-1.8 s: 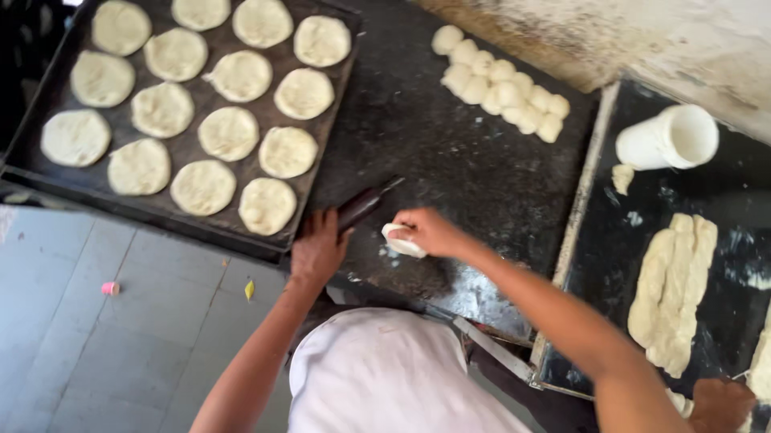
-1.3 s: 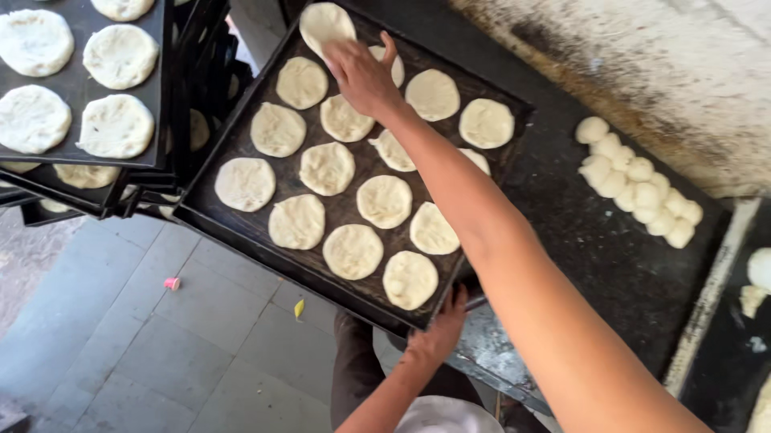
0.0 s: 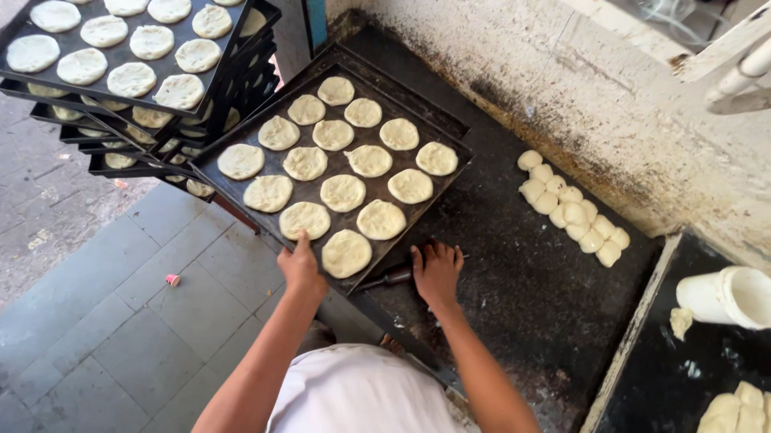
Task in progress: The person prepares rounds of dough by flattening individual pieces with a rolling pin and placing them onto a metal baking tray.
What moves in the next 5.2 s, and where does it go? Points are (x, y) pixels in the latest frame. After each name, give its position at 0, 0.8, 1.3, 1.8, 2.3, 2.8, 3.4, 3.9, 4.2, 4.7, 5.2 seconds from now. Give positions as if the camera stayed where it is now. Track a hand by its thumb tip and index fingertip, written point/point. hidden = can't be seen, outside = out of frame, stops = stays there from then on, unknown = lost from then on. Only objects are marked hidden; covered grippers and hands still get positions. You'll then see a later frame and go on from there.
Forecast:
dark wooden rolling pin: (401, 274) (392, 269) (418, 273) (438, 276) (439, 269) (444, 262) (474, 288) (428, 260) (425, 262) (409, 264) (427, 264)
metal baking tray of dough rounds: (331, 166) outside hidden hidden hidden hidden hidden hidden hidden (197, 44) (197, 44)
piece of pale dough: (575, 214) (575, 214) (575, 214) (598, 229) (504, 298) (484, 289) (472, 304) (462, 292) (446, 302) (369, 237) (369, 237)
left hand: (307, 237)/(300, 231) (32, 45)/outside (244, 180)/(240, 168) (414, 290)/(417, 258) (417, 287)/(416, 256) (429, 286)/(427, 256) (473, 289)/(450, 266) (423, 279)/(406, 261) (417, 280)/(405, 258) (405, 279)/(402, 259) (413, 283)/(405, 260)
right hand: (416, 251)/(424, 248) (411, 250)/(418, 247) (451, 250)/(465, 243) (600, 228)/(606, 205) (514, 302)/(528, 279) (454, 327)/(482, 290) (505, 259)/(504, 253) (466, 287)/(479, 275) (438, 282)/(439, 281) (411, 214)/(401, 217) (539, 223)/(554, 213)

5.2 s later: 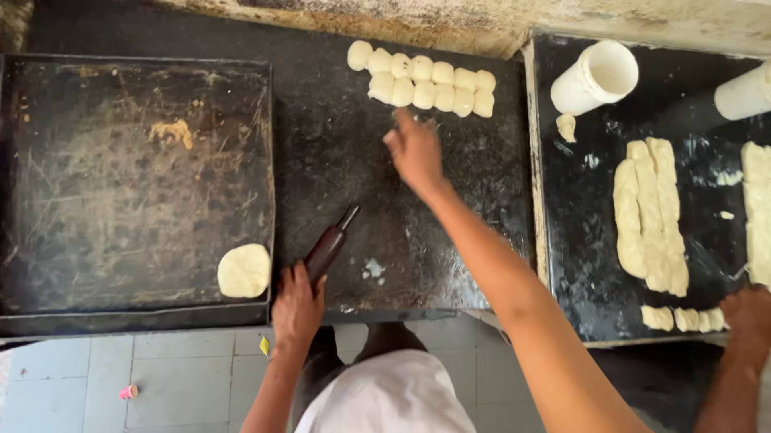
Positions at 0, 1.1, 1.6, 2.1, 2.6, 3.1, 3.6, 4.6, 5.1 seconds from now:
dark wooden rolling pin: (323, 253) (334, 245) (336, 249) (360, 232) (380, 250) (321, 245) (325, 239) stops
piece of pale dough: (424, 95) (406, 215) (389, 239) (398, 246) (398, 246) (378, 252) (164, 269) (195, 257) (188, 261)
left hand: (323, 279)/(299, 264) (343, 261)/(313, 255) (343, 266)/(314, 259) (365, 247)/(336, 236) (388, 254)/(362, 231) (328, 263)/(301, 262) (330, 268)/(318, 263) (323, 271)/(301, 253) (320, 275)/(300, 261)
right hand: (393, 142)/(400, 121) (417, 218)/(402, 216) (396, 244)/(371, 235) (395, 239)/(386, 224) (408, 212)/(403, 204) (364, 251)/(363, 247) (184, 255)/(194, 259) (231, 244)/(177, 258) (171, 258)/(165, 255)

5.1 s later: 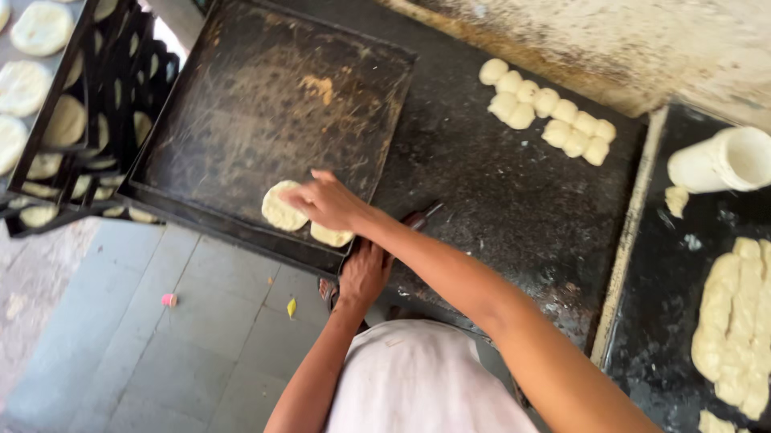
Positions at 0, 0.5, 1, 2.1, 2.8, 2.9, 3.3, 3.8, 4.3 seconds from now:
dark wooden rolling pin: (407, 226) (406, 233) (406, 233) (459, 247) (404, 223) (401, 220) (385, 225) (404, 235) (415, 225)
piece of pale dough: (555, 133) (560, 131) (477, 235) (466, 247) (446, 241) (441, 242) (296, 195) (240, 179) (250, 183)
piece of pale dough: (576, 143) (576, 143) (576, 143) (576, 143) (576, 143) (576, 143) (576, 143) (576, 143) (588, 132)
left hand: (390, 258)/(377, 238) (401, 255)/(381, 235) (410, 252)/(385, 236) (451, 259)/(430, 237) (407, 243)/(384, 235) (404, 241)/(381, 235) (393, 250)/(377, 230) (393, 254)/(393, 239) (408, 245)/(390, 223)
right hand: (287, 195)/(279, 192) (553, 145)/(566, 127) (495, 256)/(494, 226) (486, 220)/(485, 212) (452, 233)/(458, 221) (444, 236)/(449, 228) (305, 178)/(297, 184) (230, 198)/(221, 191) (592, 139)/(601, 117)

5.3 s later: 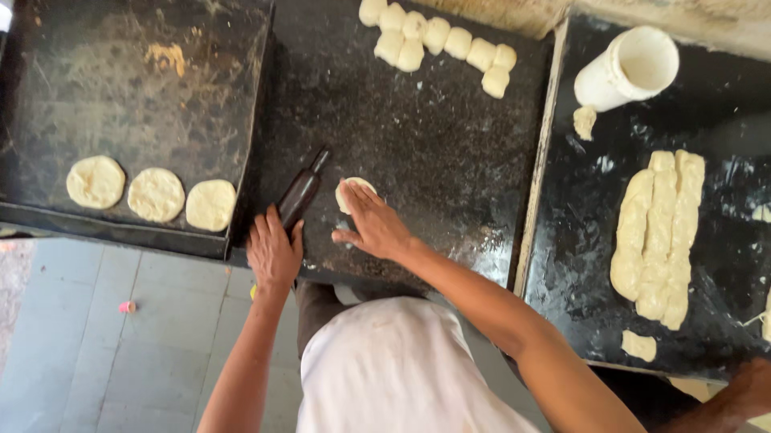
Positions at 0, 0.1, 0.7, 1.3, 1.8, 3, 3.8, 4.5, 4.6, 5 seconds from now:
dark wooden rolling pin: (298, 198) (306, 213) (344, 220) (288, 196) (319, 197) (305, 192) (308, 200) (349, 200) (347, 233) (290, 192)
piece of pale dough: (354, 195) (360, 223) (355, 215) (328, 220) outside (37, 177) stops
piece of pale dough: (410, 55) (410, 55) (410, 55) (410, 55) (410, 55) (380, 201) (366, 210) (358, 203) (358, 203) (333, 213)
left hand: (300, 229)/(272, 215) (310, 223)/(280, 209) (342, 221)/(320, 202) (294, 221)/(270, 207) (305, 230)/(302, 208) (305, 217)/(279, 200) (308, 221)/(282, 201) (349, 208)/(328, 181) (349, 241)/(331, 208) (293, 212)/(265, 198)
right hand: (333, 257)/(344, 199) (331, 252)/(340, 200) (370, 175)/(370, 169) (299, 217)/(294, 209) outside (392, 215)/(388, 194) (334, 252)/(345, 198) (379, 166)/(376, 157) (385, 190)/(385, 176) (314, 199)/(314, 196)

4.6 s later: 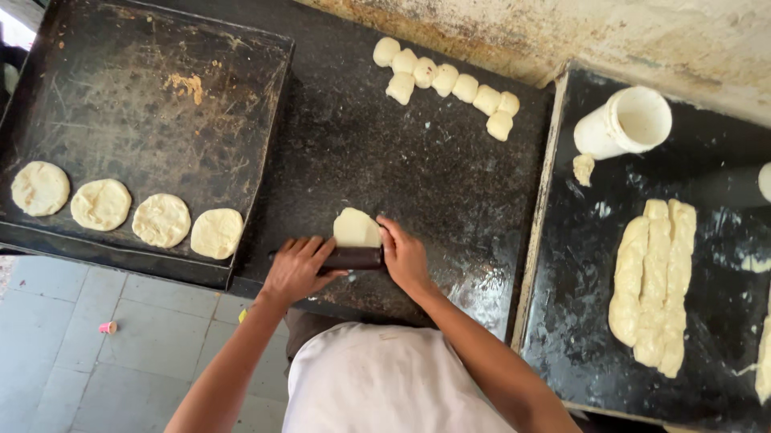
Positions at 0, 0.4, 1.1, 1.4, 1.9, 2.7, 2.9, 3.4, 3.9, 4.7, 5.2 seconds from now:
dark wooden rolling pin: (345, 257) (289, 212) (296, 215) (302, 214) (295, 197) (301, 214) (305, 211) (320, 218) (326, 234) (254, 234) (273, 221)
piece of pale dough: (357, 232) (331, 236) (225, 161) (207, 183) stops
piece of pale dough: (400, 88) (400, 88) (400, 88) (390, 68) (355, 226) (354, 201) (344, 236) (339, 258) (339, 258) (273, 242) (147, 171)
left hand: (346, 265)/(330, 231) (291, 233)/(263, 218) (288, 237)/(272, 214) (295, 245)/(277, 213) (289, 225)/(269, 193) (295, 239)/(276, 211) (297, 240)/(279, 214) (322, 231)/(298, 207) (331, 242)/(303, 220) (275, 255)/(266, 244) (262, 250)/(252, 229)
right hand: (385, 215)/(385, 202) (313, 221)/(313, 218) (244, 150)/(248, 142) (389, 79)/(394, 58) (344, 274)/(359, 245) (361, 222)/(356, 201) (357, 255)/(338, 228) (333, 249)/(333, 240) (362, 197)/(366, 198) (245, 230)/(245, 226) (172, 167)/(182, 172)

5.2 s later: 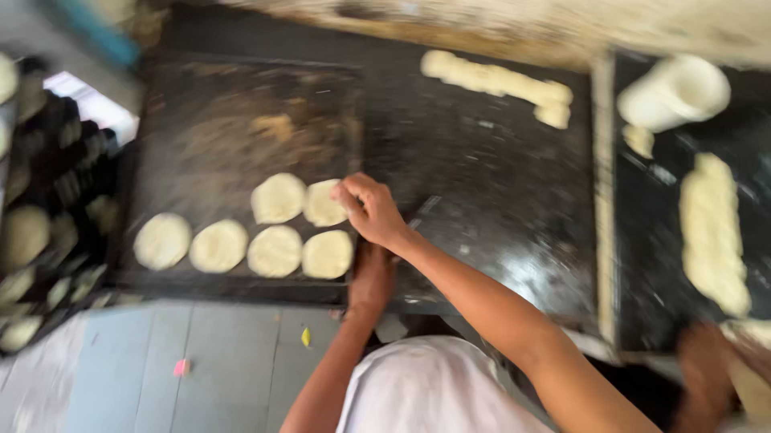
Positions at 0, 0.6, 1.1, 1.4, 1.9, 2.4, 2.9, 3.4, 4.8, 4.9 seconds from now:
dark wooden rolling pin: (398, 235) (426, 224) (416, 219) (414, 225) (421, 231) (448, 247) (409, 249) (403, 253) (408, 237) (401, 239)
piece of pale dough: (553, 114) (565, 120) (478, 220) (472, 200) (477, 257) (463, 264) (457, 255) (282, 230) (232, 210) (232, 210)
piece of pale dough: hidden hidden hidden hidden hidden hidden hidden hidden (554, 108) (491, 193)
left hand: (393, 262)/(380, 245) (424, 247)/(405, 226) (418, 248)/(395, 235) (417, 248)/(394, 235) (424, 244)/(397, 229) (452, 249)/(421, 232) (419, 270)/(393, 263) (404, 275)/(383, 257) (413, 260)/(388, 248) (409, 258)/(384, 250)
right hand: (340, 195)/(341, 200) (560, 148)/(565, 133) (501, 242)/(492, 217) (486, 210)/(474, 197) (463, 292)/(467, 247) (471, 205)/(466, 199) (460, 248)/(468, 232) (300, 221)/(300, 225) (560, 130)/(565, 103) (504, 201)/(500, 179)

